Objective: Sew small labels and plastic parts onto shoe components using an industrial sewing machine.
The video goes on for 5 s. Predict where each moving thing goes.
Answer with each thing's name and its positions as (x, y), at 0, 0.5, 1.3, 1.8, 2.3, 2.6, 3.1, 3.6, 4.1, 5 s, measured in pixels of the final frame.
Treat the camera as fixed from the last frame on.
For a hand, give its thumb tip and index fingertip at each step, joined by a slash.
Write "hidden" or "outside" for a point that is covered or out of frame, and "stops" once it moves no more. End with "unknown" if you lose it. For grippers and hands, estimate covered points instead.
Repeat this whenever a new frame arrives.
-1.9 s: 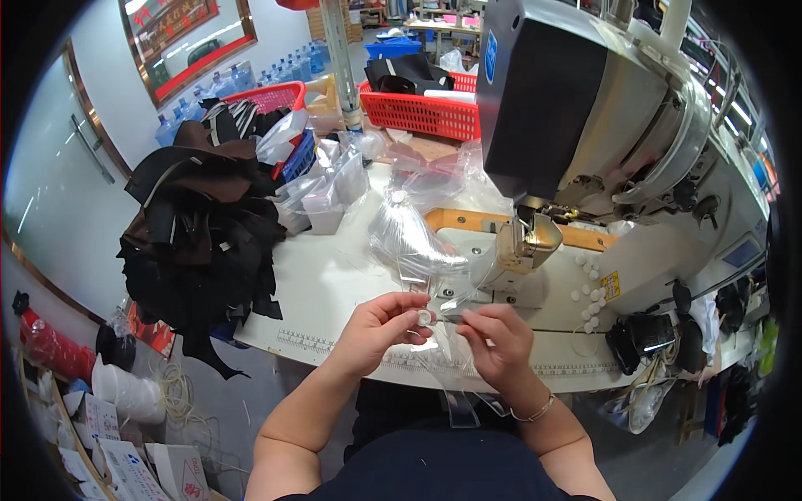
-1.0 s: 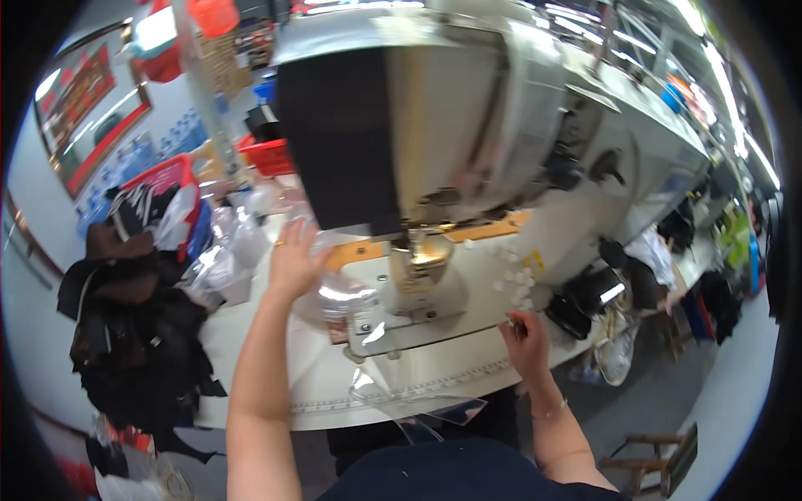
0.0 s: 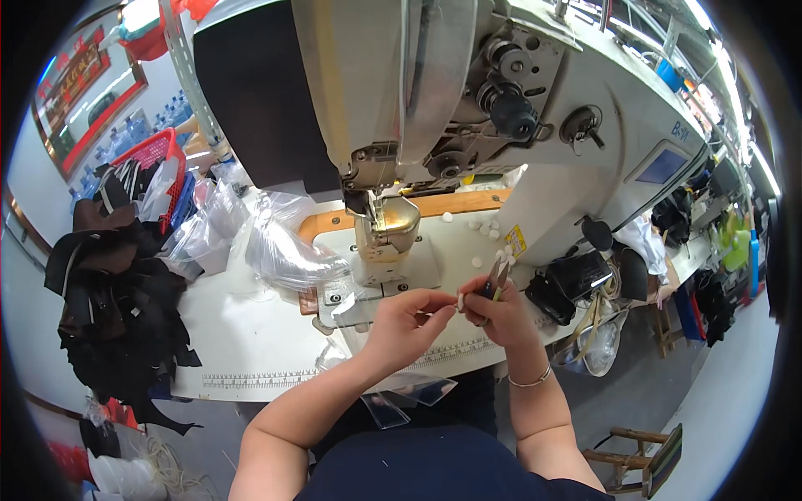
metal thread snips: (496, 279) (500, 277) (486, 295) (464, 319) (452, 334) (481, 290) (455, 312) (383, 323) (390, 328) (387, 298)
clear curved plastic piece: hidden hidden hidden hidden hidden hidden (356, 348) (348, 333) (355, 336) (243, 441)
small white round pad: (460, 302) (498, 257) hidden hidden hidden hidden hidden hidden hidden hidden
small white round pad: hidden hidden (454, 309) (434, 319) (433, 327) (421, 317) hidden hidden hidden hidden
left hand: (448, 313)/(451, 302) (446, 340)/(449, 326) (443, 321)/(444, 314) (425, 325)/(426, 321) (430, 331)/(429, 332) (421, 325)/(421, 324) (365, 322)/(351, 301) (347, 305)/(345, 304) (338, 304)/(341, 285) (211, 479)/(179, 480)
right hand: (467, 299)/(462, 292) (497, 273)/(499, 267) (459, 311)/(456, 299) (439, 327)/(434, 313) (436, 331)/(438, 319) (469, 287)/(471, 281) (437, 320)/(438, 318) (365, 334)/(366, 331) (364, 340)/(363, 340) (368, 306)/(363, 311)

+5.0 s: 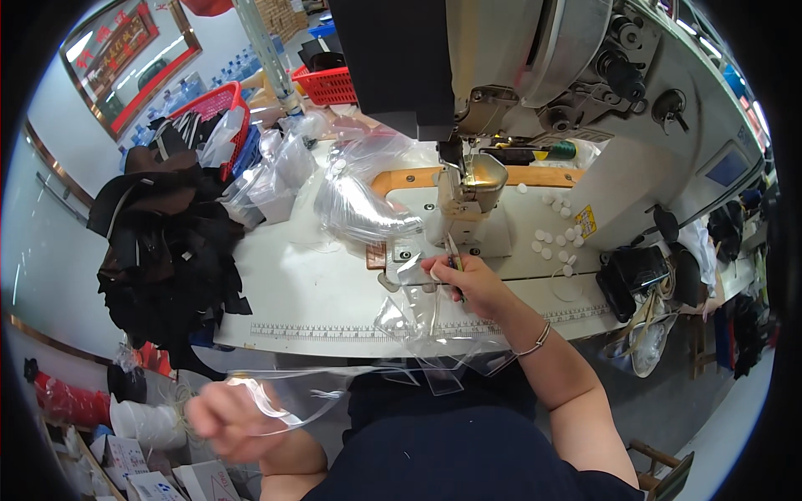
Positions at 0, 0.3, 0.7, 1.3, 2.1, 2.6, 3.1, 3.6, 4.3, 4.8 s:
metal thread snips: (455, 262) (460, 257) (430, 305) (427, 258) (438, 285) (432, 284) (438, 282) (438, 295) (440, 302) (440, 303)
clear curved plastic piece: (291, 395) (163, 358) (380, 284) (379, 261) (410, 299) (410, 303) (415, 309) (411, 309) stops
small white round pad: hidden hidden hidden hidden (399, 294) (403, 300) (409, 304) (409, 311) stops
left hand: (249, 433)/(212, 433) (133, 406)/(112, 401) (398, 277)/(419, 269) (373, 291)/(383, 281) (395, 315)/(395, 289) (399, 306)/(396, 300) (404, 312)/(403, 305) (398, 309)/(398, 304) (397, 312)/(394, 308) (398, 314)/(393, 313)
right hand: (435, 268)/(429, 272) (446, 273)/(447, 277) (396, 310)/(388, 298) (399, 266)/(398, 263) (412, 298)/(415, 296) (411, 305)/(411, 301) (415, 304)/(420, 302) (420, 316)/(416, 306) stops

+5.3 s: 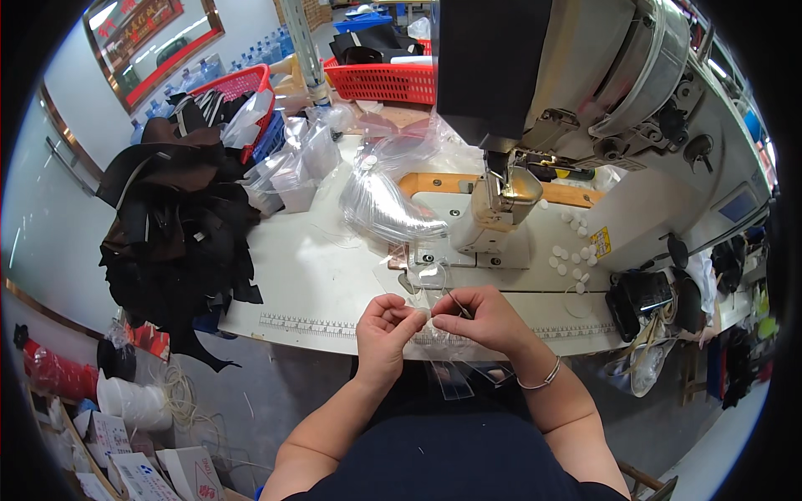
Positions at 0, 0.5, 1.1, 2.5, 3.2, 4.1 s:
metal thread snips: (460, 307) (459, 298) (545, 257) (551, 227) (553, 209) (567, 225)
clear curved plastic piece: (429, 316) (428, 317) (459, 294) (484, 209) (480, 208) (489, 213)
small white round pad: (426, 313) (427, 308) (455, 271) hidden hidden hidden
left hand: (418, 314)/(403, 303) (420, 317)/(420, 307) (443, 271)/(442, 269) (488, 192)/(491, 183) (480, 189)/(484, 180) (487, 194)/(484, 194)
right hand: (438, 322)/(436, 316) (436, 313)/(440, 314) (526, 250)/(522, 237) (562, 212)/(555, 190) (557, 201)/(551, 193) (540, 222)/(540, 216)

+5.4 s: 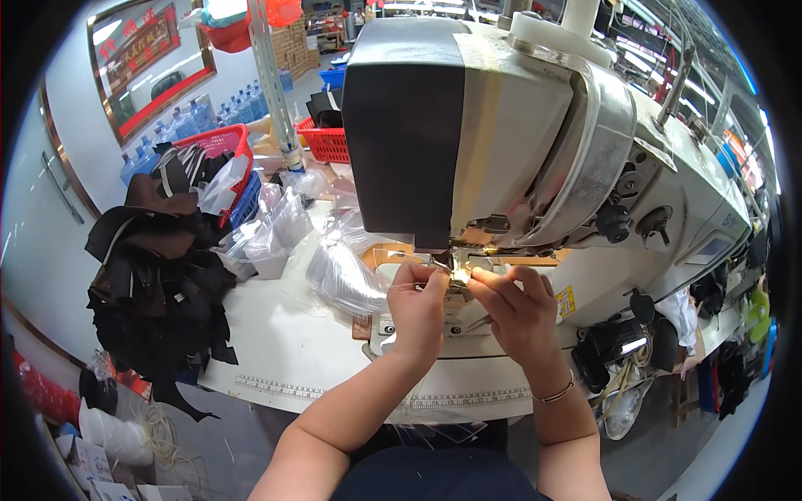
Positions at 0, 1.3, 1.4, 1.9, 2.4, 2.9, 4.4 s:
metal thread snips: (480, 323) (460, 335) (463, 332) (485, 323) (486, 324) (503, 319) (478, 332)
left hand: (442, 271)/(436, 275) (430, 261)/(438, 266) (433, 265)/(441, 270) (426, 265)/(431, 269) (433, 274)/(431, 274) stops
right hand: (489, 301)/(478, 284) (459, 311)/(453, 298) (466, 307)/(462, 293) (486, 297)/(477, 285) (488, 303)/(484, 290) (501, 297)/(497, 285) (490, 309)/(479, 289)

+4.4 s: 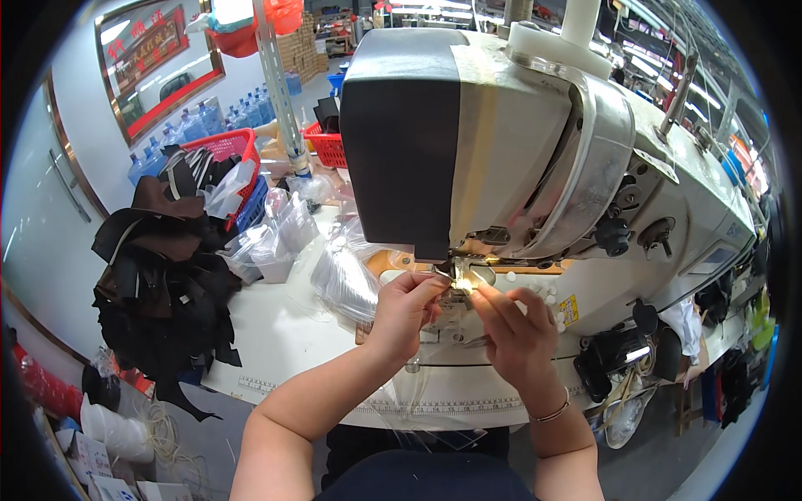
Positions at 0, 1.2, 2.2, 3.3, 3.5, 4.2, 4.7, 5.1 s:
metal thread snips: (480, 341) (462, 346) (488, 331) (555, 273) (549, 292) (506, 356) (384, 372) (386, 367)
clear curved plastic piece: (454, 298) (442, 300) (446, 301) (445, 284) (436, 290) (337, 290) (342, 335) (356, 364)
small white round pad: (461, 284) hidden hidden hidden hidden hidden (356, 365) (360, 376)
left hand: (440, 279)/(441, 282) (433, 275)/(440, 272) (434, 278)/(436, 276) (445, 276)/(441, 275) (429, 269)/(425, 262) (324, 301)/(316, 293) (345, 372)/(348, 385) (353, 380)/(350, 391)
right hand: (492, 318)/(482, 298) (474, 321)/(467, 302) (469, 323)/(472, 325) (535, 275)/(537, 269) (536, 299)/(540, 283) (510, 358)/(505, 326) (391, 381)/(389, 363) (389, 376)/(388, 362)

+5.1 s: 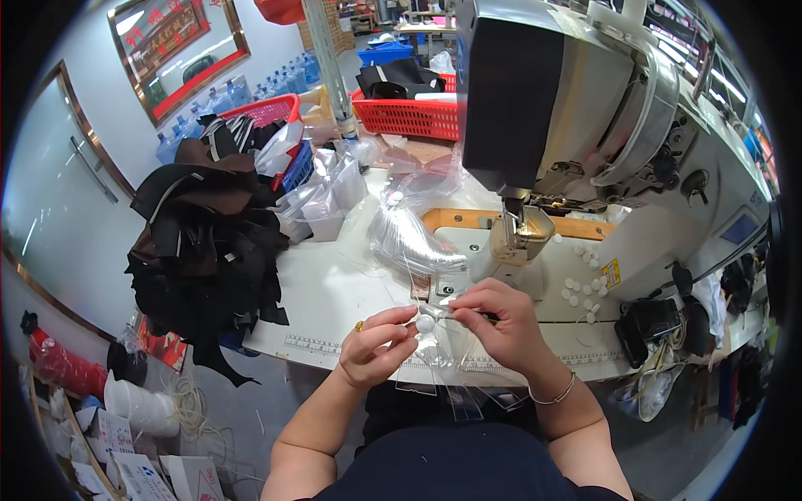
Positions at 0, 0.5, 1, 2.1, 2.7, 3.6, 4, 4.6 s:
metal thread snips: (451, 313) (459, 316) (455, 317) (489, 307) (462, 320) (465, 320) (455, 313) (581, 344)
clear curved plastic piece: (421, 311) (426, 306) (422, 300) (424, 297) (426, 303) (429, 347) (426, 341) (399, 178)
left hand: (415, 329)/(415, 338) (419, 329)/(421, 338) (424, 328)/(427, 341) (420, 324)/(426, 336) (423, 323)/(423, 334) (427, 326)/(419, 331) (426, 320)/(422, 324) (406, 189)/(389, 161)
right hand: (454, 322)/(454, 307) (463, 328)/(465, 311) (456, 331)/(462, 309) (472, 308)/(476, 292) (461, 328)/(459, 311) (465, 333)/(458, 313) (461, 328)/(456, 314) (570, 339)/(572, 333)

